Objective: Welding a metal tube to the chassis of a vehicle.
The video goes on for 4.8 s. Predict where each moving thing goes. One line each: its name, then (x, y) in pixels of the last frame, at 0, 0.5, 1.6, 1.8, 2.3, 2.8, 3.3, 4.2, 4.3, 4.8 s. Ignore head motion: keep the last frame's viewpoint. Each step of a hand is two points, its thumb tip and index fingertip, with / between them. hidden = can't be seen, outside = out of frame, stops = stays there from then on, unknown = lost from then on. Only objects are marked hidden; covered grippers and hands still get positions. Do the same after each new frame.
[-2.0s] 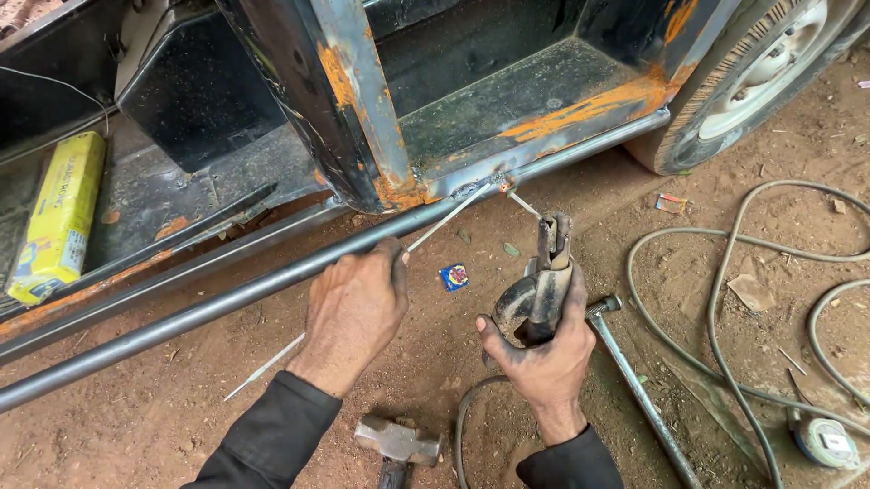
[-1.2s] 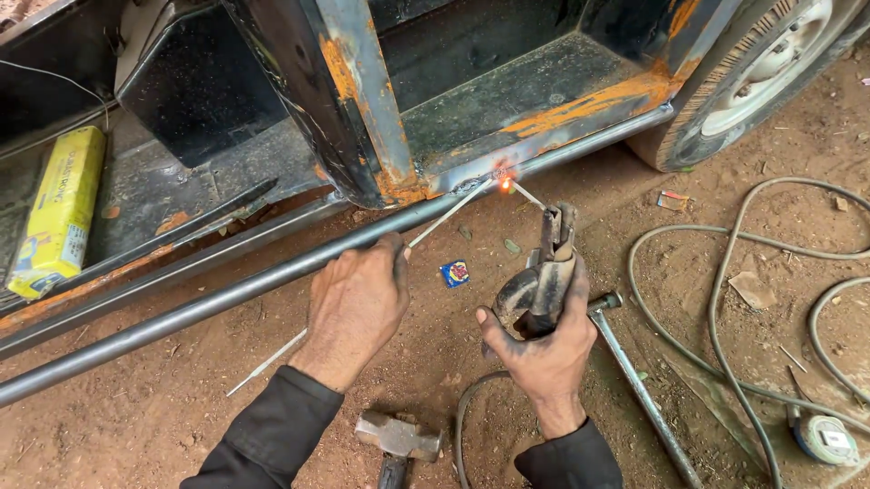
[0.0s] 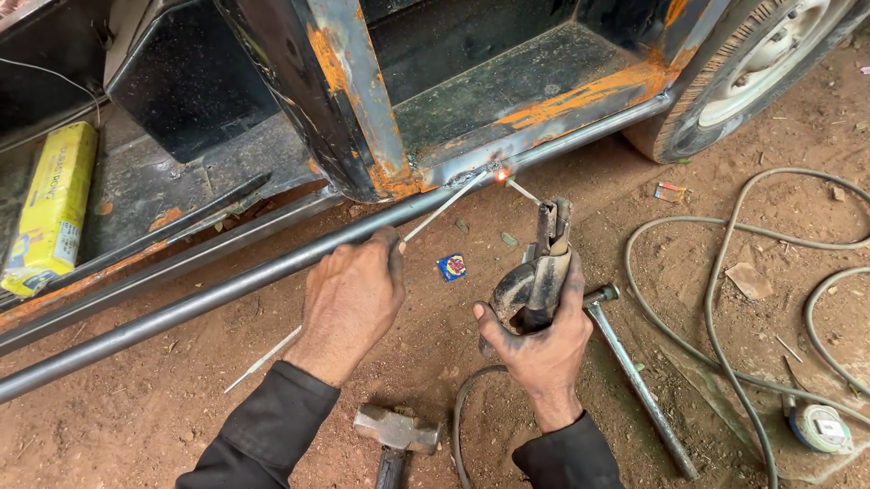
welding electrode holder: (545, 272) (561, 280) (556, 274) (549, 273) (545, 268) (554, 270) (546, 264) (552, 265) (550, 260) (544, 260)

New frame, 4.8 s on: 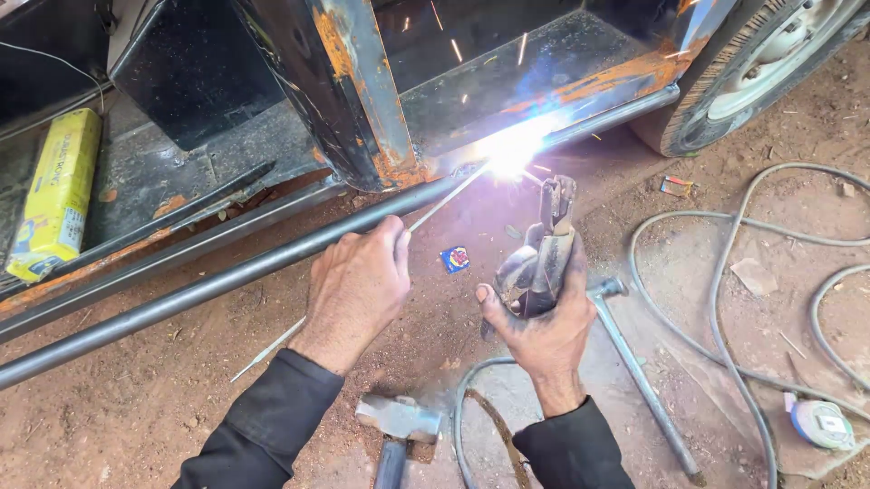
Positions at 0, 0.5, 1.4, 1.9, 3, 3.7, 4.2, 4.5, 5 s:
welding electrode holder: (548, 250) (552, 252) (556, 253) (544, 248) (547, 252) (553, 274) (526, 332) (546, 369) (668, 327)
long thin welding filler rod: (424, 219) (422, 218) (421, 217) (421, 218) (424, 219) (426, 216) (433, 220) (429, 241) (417, 217)
left hand: (402, 238)/(395, 239) (397, 242)/(390, 230) (395, 240)/(390, 237) (399, 240)/(392, 238) (401, 242)/(394, 233) (400, 240)/(393, 235) (407, 241)/(402, 235) (402, 259)/(400, 258) (385, 237)/(376, 240)
right hand: (484, 291)/(566, 236) (486, 291)/(575, 236) (489, 287)/(581, 233) (479, 287)/(567, 231) (483, 290)/(571, 235) (491, 296)/(572, 261) (551, 310)/(531, 309) (594, 342)/(552, 349) (694, 286)/(651, 288)

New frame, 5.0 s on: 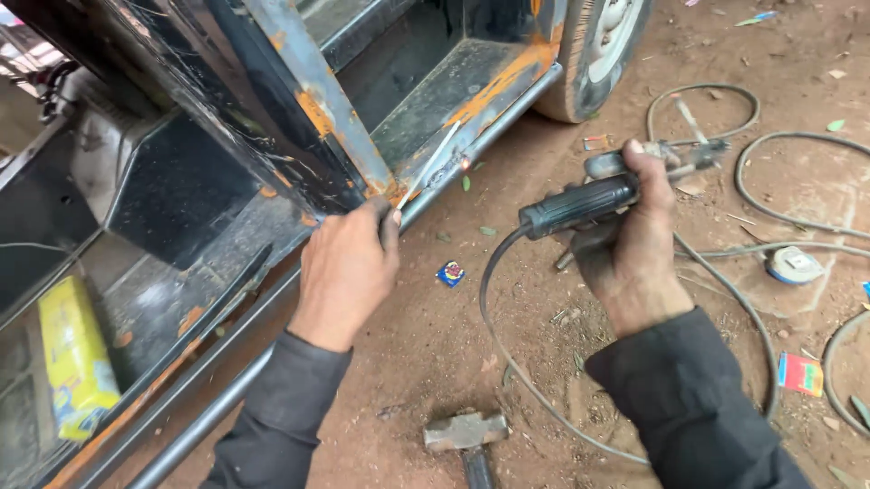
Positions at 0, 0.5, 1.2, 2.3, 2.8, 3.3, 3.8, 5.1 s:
welding electrode holder: (618, 187) (494, 284) (496, 276) (494, 273) (436, 265) (431, 261) (433, 259) (446, 261)
long thin welding filler rod: (411, 190) (416, 202) (402, 198) (409, 208) (386, 229) (373, 226) (376, 228) (381, 226)
left hand: (394, 213)/(385, 224) (408, 224)/(396, 220) (395, 215)/(385, 216) (396, 244)/(402, 213) (368, 264)/(369, 240) (349, 265)/(352, 246) (354, 259)/(355, 239) (355, 255)/(367, 226)
right hand: (621, 149)/(595, 169) (505, 264)/(482, 276) (472, 279)/(477, 274) (469, 277)/(481, 268) (396, 272)/(445, 257) (388, 265)/(450, 256) (388, 265)/(437, 252) (396, 268)/(434, 262)

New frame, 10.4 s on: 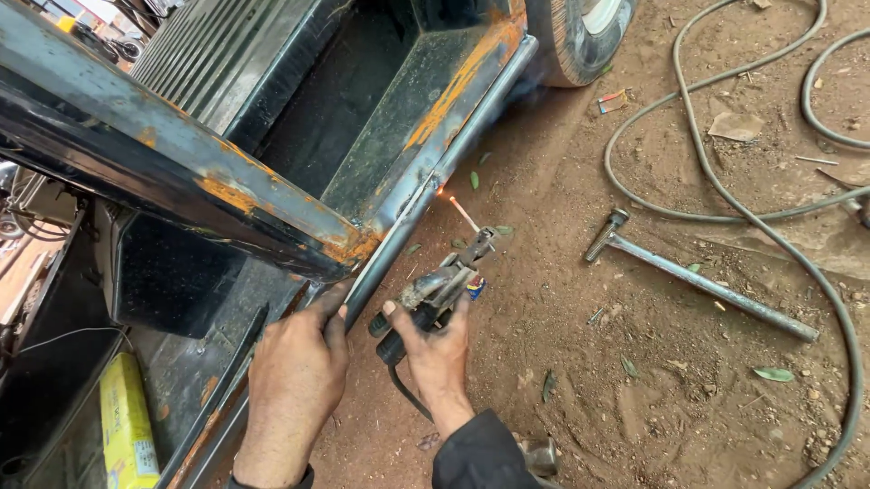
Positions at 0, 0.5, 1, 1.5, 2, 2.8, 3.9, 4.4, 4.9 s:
welding electrode holder: (435, 292) (432, 291) (439, 288) (433, 294) (445, 298) (472, 284) (496, 254) (476, 285) (473, 273)
long thin welding filler rod: (364, 270) (367, 273) (363, 268) (367, 274) (363, 276) (376, 269) stops
left hand: (341, 320)/(343, 295) (342, 316)/(346, 286) (338, 313)/(340, 295) (344, 316)/(348, 282) (343, 315)/(343, 292) (365, 293)/(350, 296) (372, 298)/(359, 297) (377, 293)/(361, 291) (375, 297)/(360, 303)
right hand: (389, 309)/(442, 283) (384, 310)/(431, 281) (392, 304)/(428, 293) (399, 311)/(426, 286) (413, 305)/(433, 290) (456, 310)/(466, 272) (523, 266)/(468, 242) (454, 306)/(470, 278) (443, 298)/(471, 264)

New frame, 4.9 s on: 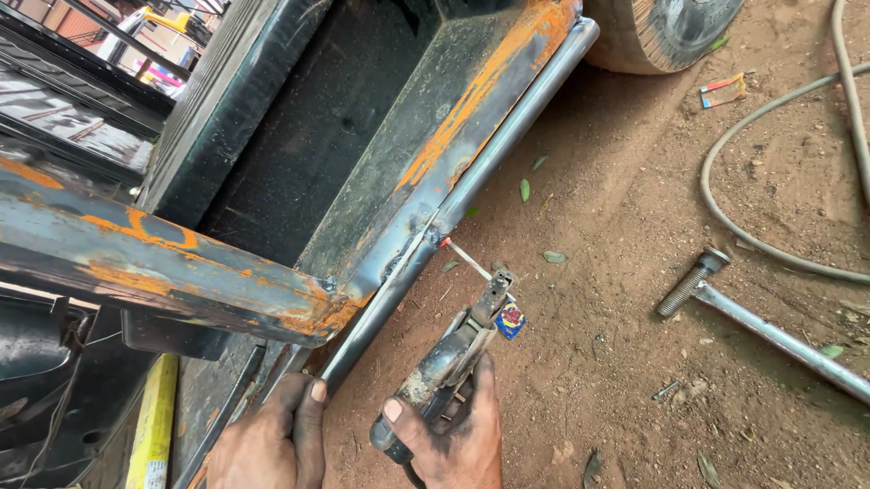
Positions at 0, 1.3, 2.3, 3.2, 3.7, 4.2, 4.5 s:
welding electrode holder: (446, 363) (439, 373) (519, 423) (445, 364) (438, 341) (438, 348) (437, 352)
long thin welding filler rod: (343, 349) (346, 348) (320, 372) (295, 422) (314, 403) (318, 401) (321, 400)
left hand: (325, 385)/(313, 385) (329, 381)/(318, 371) (296, 407)/(289, 400) (276, 469)/(281, 439) (293, 460)/(303, 422) (289, 458)/(301, 428) (298, 458)/(304, 418)
right hand: (396, 403)/(450, 345) (391, 413)/(452, 353) (483, 415)/(528, 391) (396, 435)/(480, 351) (401, 413)/(469, 328) (399, 406)/(476, 321) (392, 408)/(458, 324)

